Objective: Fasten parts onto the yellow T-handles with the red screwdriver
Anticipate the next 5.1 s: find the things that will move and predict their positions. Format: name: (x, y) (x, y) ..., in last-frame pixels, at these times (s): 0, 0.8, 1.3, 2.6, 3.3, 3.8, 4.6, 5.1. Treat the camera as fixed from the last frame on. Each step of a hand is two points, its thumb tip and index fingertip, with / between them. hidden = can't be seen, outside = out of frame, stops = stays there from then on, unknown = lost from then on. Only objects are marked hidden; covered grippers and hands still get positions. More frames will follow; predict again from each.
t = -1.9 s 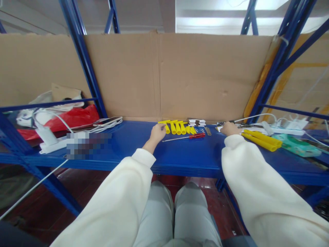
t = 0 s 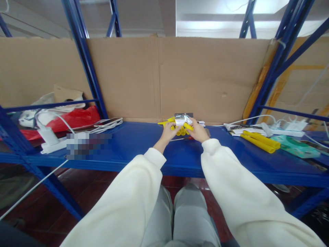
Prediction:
yellow T-handle scraper: (188, 127) (163, 124) hidden (168, 135) (163, 138) stops
red screwdriver: (187, 138) (187, 138) (187, 138) (189, 138) (191, 134) (198, 126) stops
black-and-white card sleeve: (184, 119) (178, 124) (197, 118) stops
left hand: (181, 126)/(179, 125) (172, 115)/(170, 118) unknown
right hand: (186, 129)/(186, 117) (183, 124)/(187, 127) (203, 115)/(205, 117) (192, 139)/(192, 136) (194, 135)/(193, 133) (203, 126)/(201, 125) stops

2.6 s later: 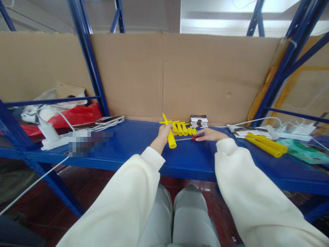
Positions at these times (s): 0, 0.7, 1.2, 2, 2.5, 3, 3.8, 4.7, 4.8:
yellow T-handle scraper: (170, 135) (165, 138) (165, 138) (166, 139) (166, 140) (166, 139) (166, 142) stops
red screwdriver: (192, 139) (194, 135) (201, 126) (202, 126) (203, 126) (202, 128) (200, 132) stops
left hand: (173, 127)/(173, 123) (171, 131)/(170, 128) (171, 133)/(171, 130) (173, 134)/(172, 132) stops
right hand: (195, 140)/(195, 137) (196, 136)/(195, 133) (206, 127)/(204, 125) (207, 127)/(205, 125) (207, 127)/(206, 126) (205, 129)/(206, 128) (205, 133)/(203, 132) stops

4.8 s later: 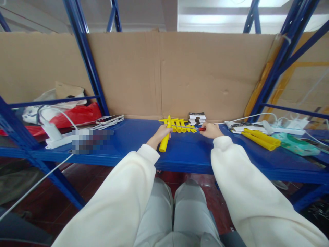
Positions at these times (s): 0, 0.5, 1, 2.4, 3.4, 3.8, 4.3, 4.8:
red screwdriver: (198, 128) (198, 128) (198, 128) (198, 130) (198, 130) (199, 131) (199, 135) (202, 136)
right hand: (201, 131)/(201, 130) (202, 130)/(201, 128) (201, 130)/(201, 130) (201, 132)/(201, 130) (202, 133)/(200, 132) (203, 134)/(202, 132) (202, 138)/(201, 136) (177, 136)/(177, 135)

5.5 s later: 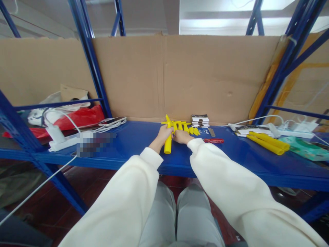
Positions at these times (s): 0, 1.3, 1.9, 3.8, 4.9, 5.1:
yellow T-handle scraper: (169, 139) (169, 137) (184, 138) (167, 138) (167, 139) (168, 140)
red screwdriver: (205, 141) (205, 141) (205, 141) (205, 141) (207, 126) (207, 126)
left hand: (173, 131)/(173, 129) (172, 128)/(173, 125) (190, 132)/(191, 130) (171, 132)/(170, 118) (175, 133)/(172, 122) (176, 134)/(173, 124)
right hand: (173, 137)/(173, 135) (207, 130)/(208, 132) (214, 128)/(211, 128) unknown

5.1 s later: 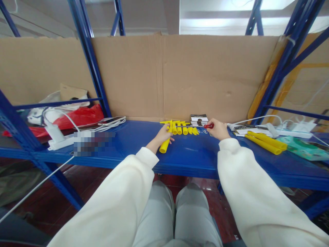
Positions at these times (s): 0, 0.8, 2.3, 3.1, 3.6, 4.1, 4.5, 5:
right hand: (207, 128)/(207, 126) (203, 129)/(203, 127) (203, 131)/(204, 129) (203, 131)/(203, 131) stops

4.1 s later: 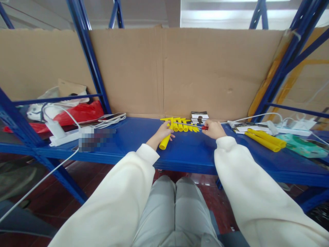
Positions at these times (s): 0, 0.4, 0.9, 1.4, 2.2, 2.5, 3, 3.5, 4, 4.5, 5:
yellow T-handle scraper: (167, 137) (167, 137) (166, 136) (167, 137) (167, 137) (166, 137) (166, 137) (167, 136) (178, 134) (180, 134) (181, 134)
red screwdriver: (200, 127) (200, 127) (200, 127) (201, 128) (201, 130) (201, 130) (203, 129) (200, 137) stops
left hand: (175, 131)/(171, 120) (174, 131)/(171, 120) (175, 131)/(171, 120) (175, 131)/(171, 120) (175, 131)/(172, 121) (174, 132)/(172, 120) (175, 131)/(171, 120) (173, 131)/(173, 118) (182, 135)/(188, 123) (185, 135)/(192, 123) (187, 134)/(191, 121)
right hand: (203, 129)/(203, 128) (203, 130)/(203, 130) (204, 130)/(204, 129) (204, 130)/(203, 129) (204, 133)/(203, 131) (204, 133)/(203, 132) (206, 133)/(204, 132) (202, 139)/(201, 138) (189, 128)/(191, 128) (189, 126)/(195, 127) (192, 124)/(196, 126)

